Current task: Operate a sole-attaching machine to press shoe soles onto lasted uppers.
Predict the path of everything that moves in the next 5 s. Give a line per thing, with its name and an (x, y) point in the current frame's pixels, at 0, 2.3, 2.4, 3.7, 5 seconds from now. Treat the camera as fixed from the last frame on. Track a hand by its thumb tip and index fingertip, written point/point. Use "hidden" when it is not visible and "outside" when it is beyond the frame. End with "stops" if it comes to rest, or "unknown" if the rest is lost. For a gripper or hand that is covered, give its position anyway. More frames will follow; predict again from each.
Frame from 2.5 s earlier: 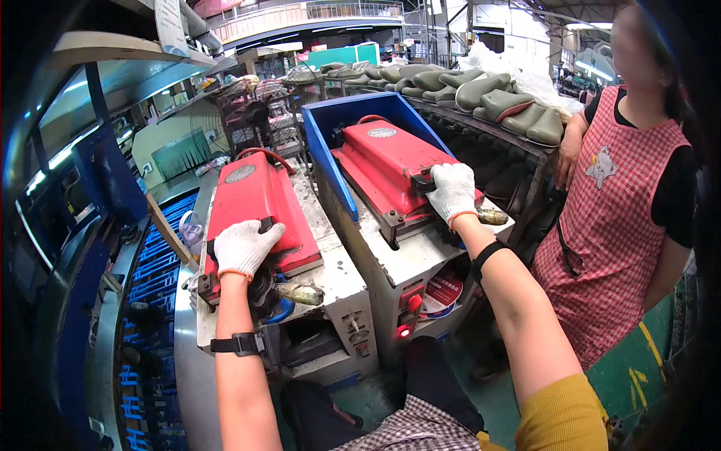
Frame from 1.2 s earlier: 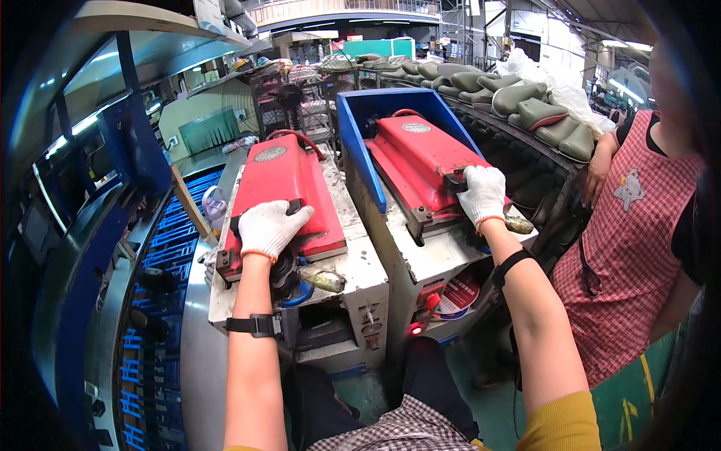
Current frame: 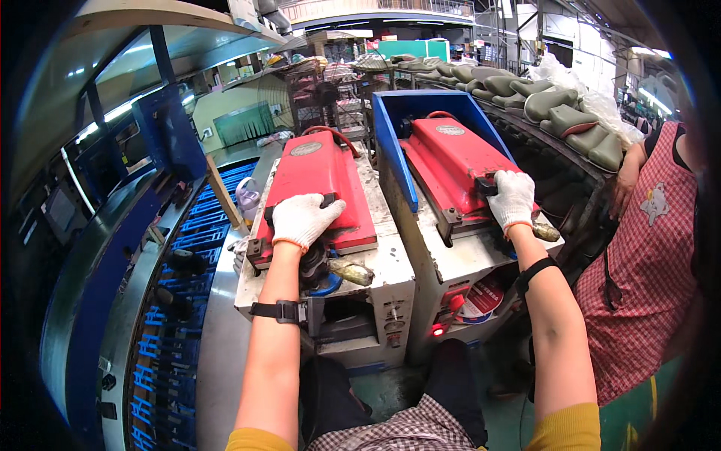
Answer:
red press lid with black handle: (315, 189) (308, 188) (312, 186) (291, 115) (291, 115)
locking lever with taped handle: (348, 271) (314, 276) (316, 278) (289, 293) (289, 293)
black lasted shoe: hidden hidden hidden (323, 199) (160, 317)
left hand: (342, 205)/(318, 214) (339, 215)/(324, 217) (339, 215)/(324, 218) (268, 181)/(259, 162) (165, 323)/(149, 330)
right hand: (493, 188)/(497, 184) (330, 269)/(320, 253) (322, 279)/(313, 262) (314, 187)/(322, 170) (363, 251)/(363, 232)

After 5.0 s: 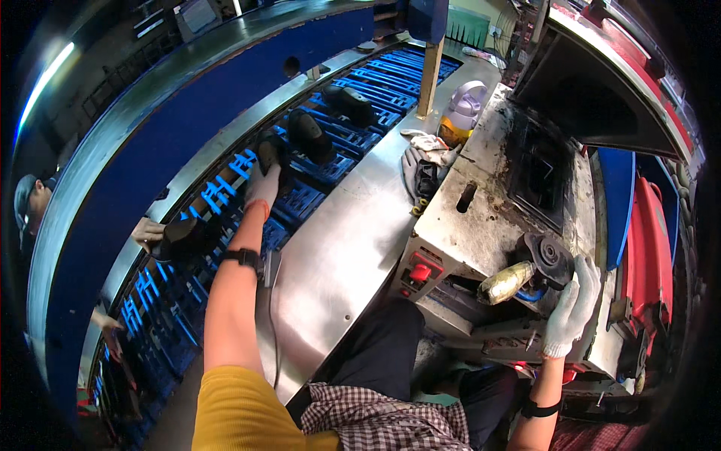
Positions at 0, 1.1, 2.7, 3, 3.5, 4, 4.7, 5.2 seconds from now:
red press lid with black handle: (608, 85) (608, 85) (579, 159) (577, 171) (567, 168) stops
locking lever with taped handle: (508, 282) (508, 282) (508, 282) (498, 273) (556, 295) (544, 286) stops
black lasted shoe: (272, 153) (296, 158) hidden hidden hidden hidden hidden hidden
black lasted shoe: (187, 239) (268, 229) hidden hidden hidden hidden hidden hidden
left hand: (274, 165)/(248, 161) (232, 226)/(259, 211) (625, 169)/(599, 159) (578, 238)/(553, 229) (572, 226)/(551, 219) (568, 227)/(550, 221) (589, 196)/(557, 214) (591, 198)/(559, 215)
right hand: (574, 281)/(583, 260) (549, 275)/(550, 234) (497, 315)/(480, 301) (478, 301)/(449, 265) (569, 322)/(559, 297) (643, 354)/(637, 358) stops

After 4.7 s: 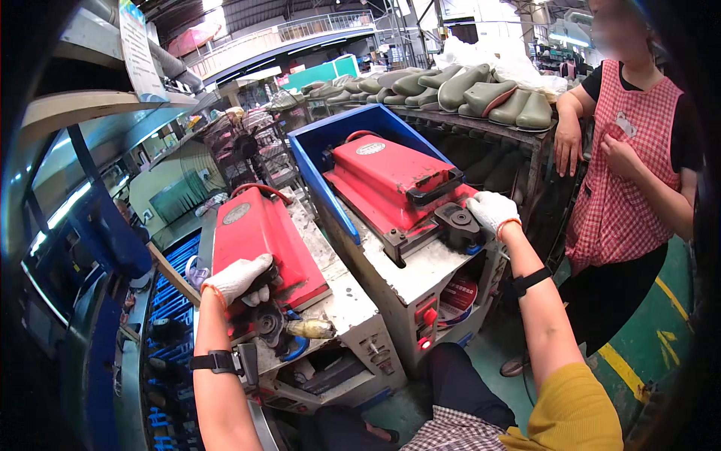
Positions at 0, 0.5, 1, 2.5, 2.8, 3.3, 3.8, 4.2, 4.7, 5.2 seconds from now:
locking lever with taped handle: (484, 214) (488, 213) (487, 212) (490, 213) (490, 213) (490, 213) (489, 213) (489, 213) (491, 217) (480, 237)
left hand: (268, 253)/(276, 283) (269, 254)/(276, 283) (269, 252)/(276, 282) (271, 253)/(276, 284) (269, 251)/(275, 282) (270, 251)/(275, 282) (268, 251)/(273, 280) (268, 252)/(271, 279) (248, 242)/(255, 248) (417, 237)/(397, 216)
right hand: (470, 200)/(476, 207) (471, 199)/(477, 205) (471, 199)/(477, 205) (472, 199)/(478, 205) (471, 199)/(476, 205) (471, 199)/(477, 205) (471, 199)/(476, 205) (469, 200)/(476, 205) (467, 202)/(475, 206) (476, 229)/(479, 217)

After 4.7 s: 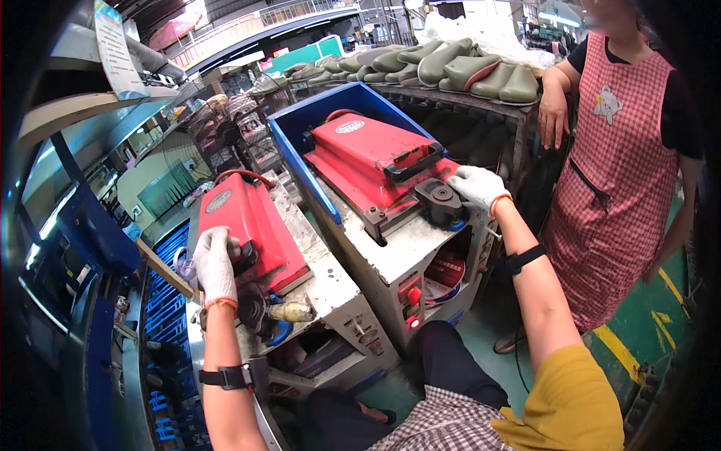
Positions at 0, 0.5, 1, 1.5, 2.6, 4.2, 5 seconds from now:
red press lid with black handle: (373, 154) (373, 154) (391, 121) (362, 73) (366, 83) stops
locking lever with taped handle: (475, 194) (464, 213) (453, 234) stops
black lasted shoe: hidden hidden (407, 180) (371, 167) (305, 296) (167, 406) hidden
left hand: (229, 228)/(236, 234) (398, 215)/(377, 194) (384, 148)/(371, 131) (347, 75)/(312, 48) (295, 346)/(296, 307) (171, 396)/(160, 394) (222, 417)/(207, 415)
right hand: (450, 179)/(459, 183) (459, 206)/(462, 193) (434, 185)/(430, 169) (377, 175)/(384, 152) (388, 328)/(359, 289) (295, 306)/(289, 296) (272, 315)/(266, 299)

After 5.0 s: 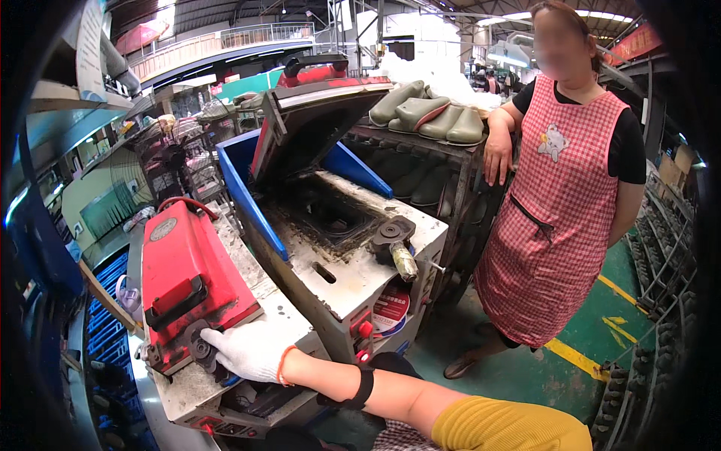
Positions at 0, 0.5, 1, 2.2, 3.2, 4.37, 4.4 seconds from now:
red press lid with black handle: (318, 115) (318, 115) (318, 115) (318, 115) (321, 115) (309, 185) (311, 184)
black lasted shoe: hidden hidden hidden (289, 300) (324, 199) hidden hidden
right hand: (222, 354)/(214, 337) (232, 335)/(210, 313) (245, 337)/(226, 315) (314, 298)/(298, 251) (328, 224)/(330, 210) (358, 199)/(357, 196) (355, 199)/(355, 199)

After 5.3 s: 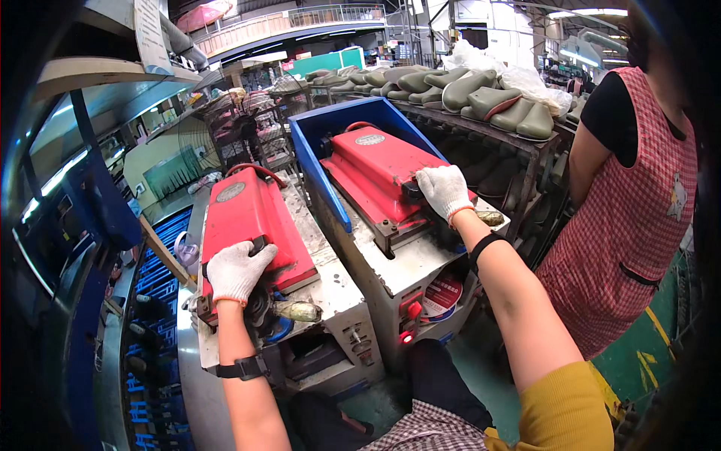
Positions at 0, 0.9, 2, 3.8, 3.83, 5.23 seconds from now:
right hand: (416, 175)/(423, 183) (418, 177)/(423, 181) (417, 175)/(424, 182) (420, 174)/(425, 181) (420, 174)/(426, 181) (279, 310)/(266, 300)

